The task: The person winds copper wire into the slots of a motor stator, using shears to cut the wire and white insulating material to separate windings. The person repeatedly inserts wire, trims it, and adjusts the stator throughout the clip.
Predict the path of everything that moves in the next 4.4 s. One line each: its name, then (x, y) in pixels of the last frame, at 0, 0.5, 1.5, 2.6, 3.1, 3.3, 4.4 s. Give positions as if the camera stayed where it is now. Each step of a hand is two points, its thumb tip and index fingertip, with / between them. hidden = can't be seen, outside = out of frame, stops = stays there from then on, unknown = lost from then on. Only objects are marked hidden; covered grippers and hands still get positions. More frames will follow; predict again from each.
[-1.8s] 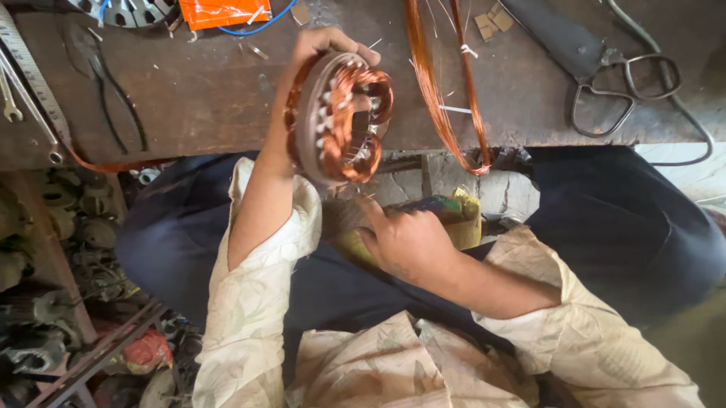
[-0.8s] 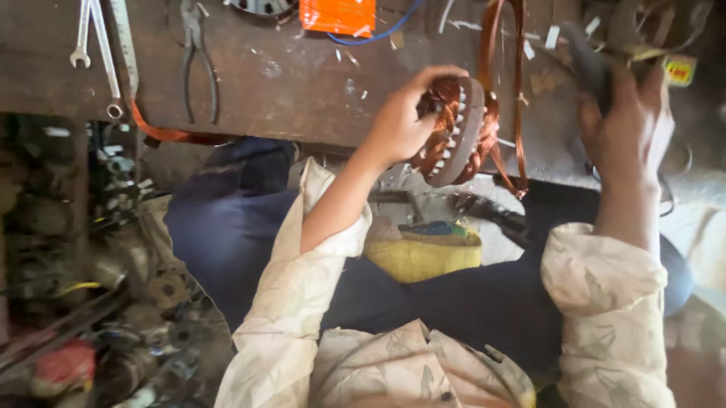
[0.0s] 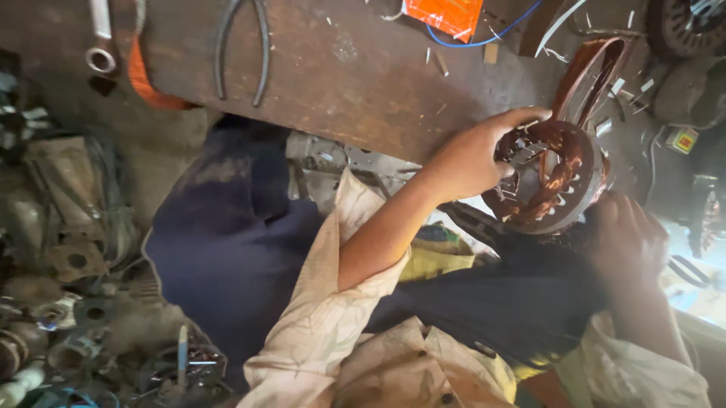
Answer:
copper-wound motor stator: (544, 177) (552, 186) (541, 171) (543, 165) (542, 160) (541, 161) (541, 171)
large black metal shears: (576, 236) (546, 185) hidden (529, 175) (526, 179) (526, 178) hidden
left hand: (511, 169)/(547, 109) (522, 163)/(556, 118) (453, 170)/(485, 113) (486, 216)/(495, 152) (485, 210)/(495, 161) (482, 210)/(493, 156) (475, 212)/(496, 153)
right hand: (580, 218)/(599, 203) (555, 199)/(569, 178) (539, 200)/(549, 178) (538, 206)/(546, 176) (555, 212)/(563, 198) (546, 208)/(554, 188) (534, 203)/(535, 176)

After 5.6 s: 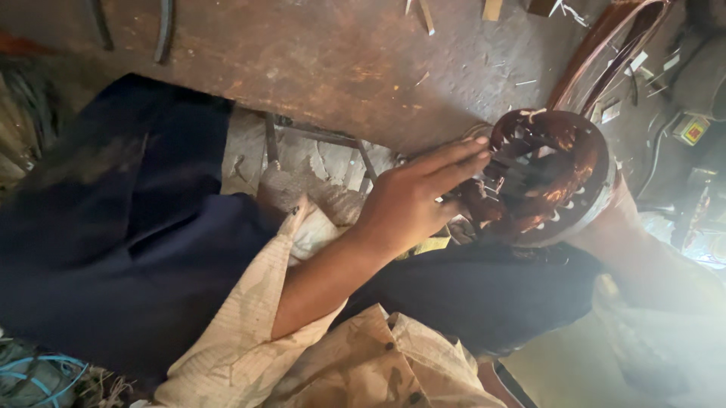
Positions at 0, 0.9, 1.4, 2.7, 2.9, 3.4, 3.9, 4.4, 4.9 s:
copper-wound motor stator: (542, 177) (543, 167) (530, 157) (548, 131) (561, 143) (577, 130) (594, 128) (618, 142) (604, 147)
loose copper wire coil: (605, 57) (605, 57) (605, 57) (605, 57) (605, 57) (605, 57) (605, 57) (582, 74) (574, 75)
left hand: (458, 206)/(488, 156) (463, 208)/(486, 144) (460, 213)/(484, 149) (474, 190)/(476, 142) (482, 187)/(491, 130) (464, 174)/(475, 134) (462, 159)/(479, 109) (469, 164)/(513, 107) (461, 174)/(497, 113)
right hand: (528, 197)/(530, 169) (529, 196)/(538, 163) (557, 188)/(576, 162) (693, 141)/outside (674, 77)/outside (669, 45)/(695, 44) (635, 83)/(664, 78) (595, 80)/(611, 91) (585, 83)/(599, 83)

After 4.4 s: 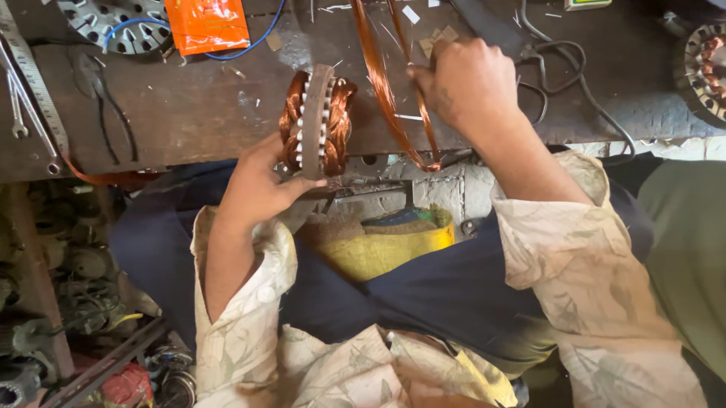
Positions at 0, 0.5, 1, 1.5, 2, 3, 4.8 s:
copper-wound motor stator: (316, 122) (323, 128) (408, 110) stops
loose copper wire coil: (396, 79) (407, 81) (428, 67) (405, 58) (296, 72) (320, 88) (507, 142)
left hand: (320, 182)/(314, 133) (320, 192)/(314, 141) (285, 184)/(273, 137) (312, 139)/(290, 97) (296, 114)/(275, 93) (169, 154)/(218, 163) (450, 244)/(474, 249)
right hand: (413, 76)/(445, 72) (425, 79)/(444, 70) (428, 53)/(423, 46) (407, 101)/(409, 79) (384, 124)/(370, 106) (490, 50)/outside unknown

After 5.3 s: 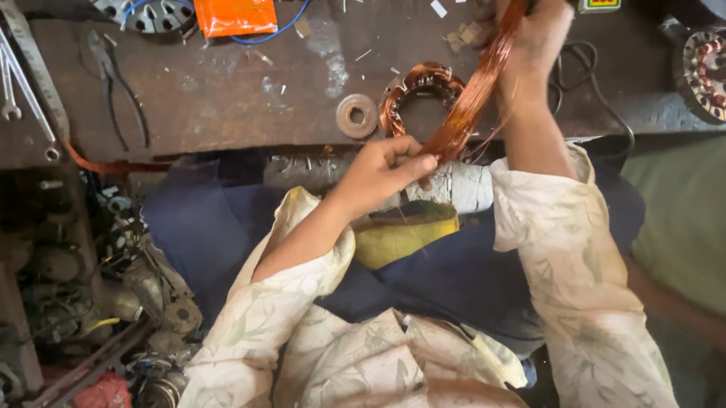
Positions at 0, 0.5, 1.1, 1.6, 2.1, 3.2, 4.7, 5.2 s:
loose copper wire coil: (479, 88) (499, 108) (458, 119) (476, 111) (472, 136) (476, 160) (442, 111) (468, 143)
left hand: (433, 161)/(430, 166) (426, 190)/(442, 190) (426, 181)/(451, 182) (406, 169)/(436, 183) (430, 184)/(441, 189) (441, 209)/(448, 214) (264, 249)/(225, 228) unknown
right hand: outside/(500, 1) (540, 40)/outside (374, 295)/(370, 292) (485, 251)/(476, 227) (590, 85)/(599, 76) (471, 99)/(451, 76) (417, 108)/(415, 71) (480, 89)/(503, 59)

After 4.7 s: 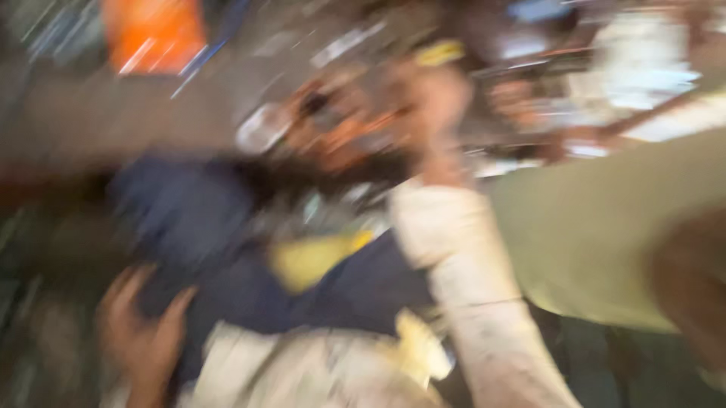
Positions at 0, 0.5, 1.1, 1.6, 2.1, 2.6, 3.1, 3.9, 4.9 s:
copper-wound motor stator: (331, 119) (331, 119) (331, 119) (331, 119) (331, 119) (331, 119) (345, 120) (289, 112) (300, 126)
loose copper wire coil: (380, 130) (405, 149) (415, 147) (405, 132) (406, 131) (422, 135) (457, 114) (408, 102) (404, 113)
right hand: (359, 129)/(356, 96) (411, 106)/(427, 81) (395, 107)/(408, 80) (455, 29)/(463, 20) (484, 10)/outside (362, 190)/(349, 159) (428, 121)/(446, 109) (396, 129)/(380, 107) (339, 140)/(340, 128)

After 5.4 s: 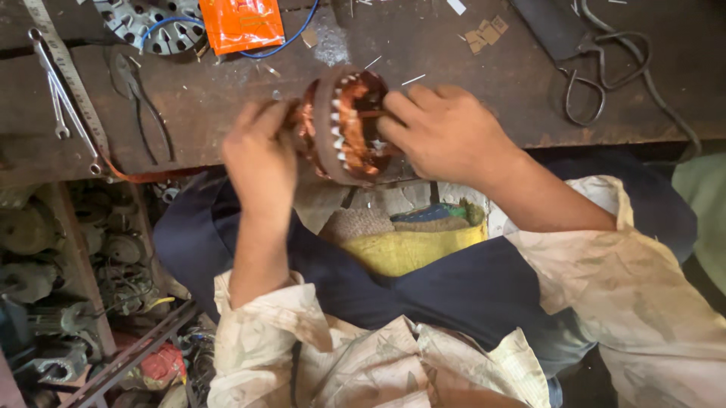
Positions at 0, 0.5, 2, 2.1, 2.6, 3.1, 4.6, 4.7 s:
copper-wound motor stator: (344, 125) (359, 134) (342, 137) (336, 136) (344, 121) (347, 115) (359, 143) (355, 139)
loose copper wire coil: (372, 116) (475, 120) (393, 166) (388, 165) hidden hidden hidden hidden
left hand: (292, 124)/(301, 98) (344, 145)/(336, 114) (344, 138)/(326, 116) (342, 136)/(326, 116) (333, 134)/(327, 119) (342, 138)/(335, 114) (337, 148)/(333, 128) (336, 147)/(334, 130)
right hand: (401, 146)/(395, 130) (391, 155)/(392, 141) (391, 126)/(391, 113) (393, 125)/(390, 114) (389, 128)/(381, 113) (387, 121)/(385, 109) (399, 154)/(388, 124) (395, 151)/(387, 120)

